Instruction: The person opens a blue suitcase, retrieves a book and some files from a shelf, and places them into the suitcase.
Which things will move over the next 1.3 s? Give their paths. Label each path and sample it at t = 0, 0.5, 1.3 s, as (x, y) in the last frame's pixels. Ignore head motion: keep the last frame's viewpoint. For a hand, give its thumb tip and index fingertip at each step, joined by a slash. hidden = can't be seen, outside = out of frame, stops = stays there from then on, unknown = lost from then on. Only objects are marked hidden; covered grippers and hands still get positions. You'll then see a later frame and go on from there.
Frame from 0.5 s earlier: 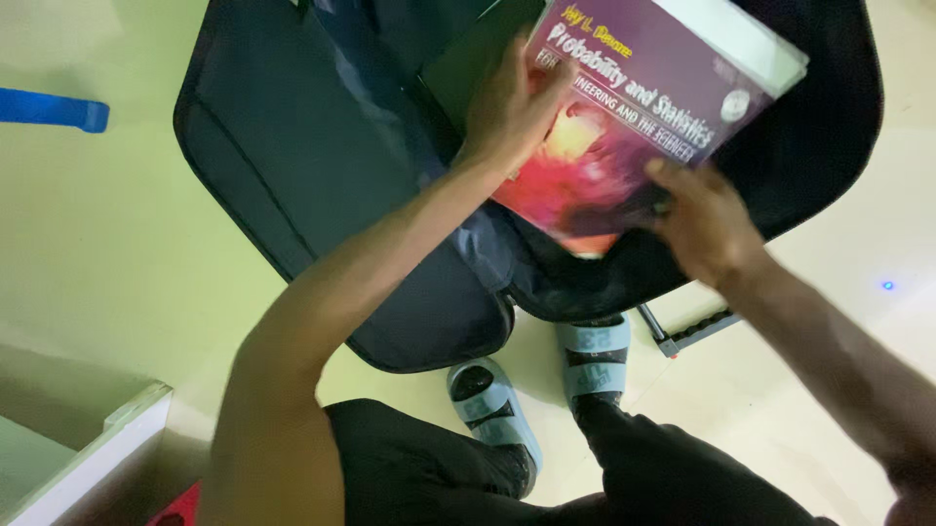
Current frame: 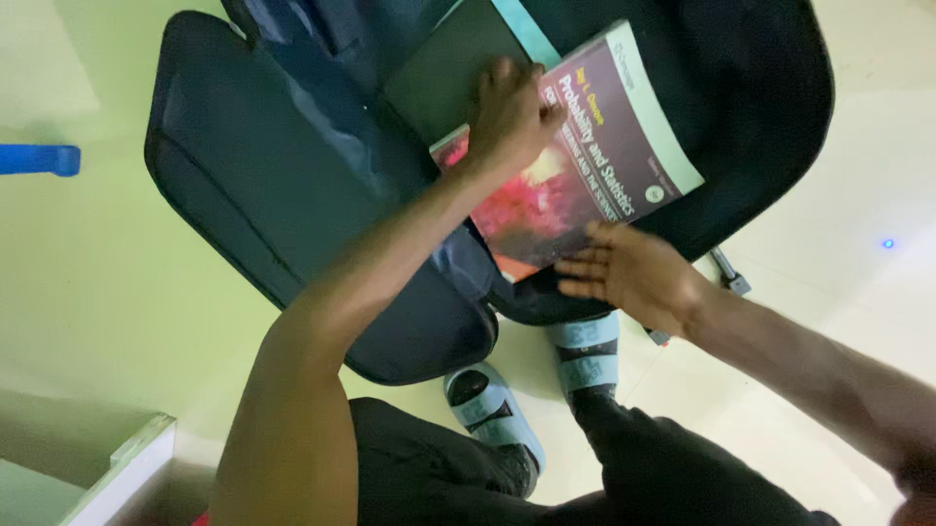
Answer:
left hand: (568, 106)/(541, 84) (558, 145)/(517, 85) (526, 207)/(536, 153)
right hand: (600, 222)/(572, 233) (609, 197)/(655, 87) (608, 220)/(662, 103)

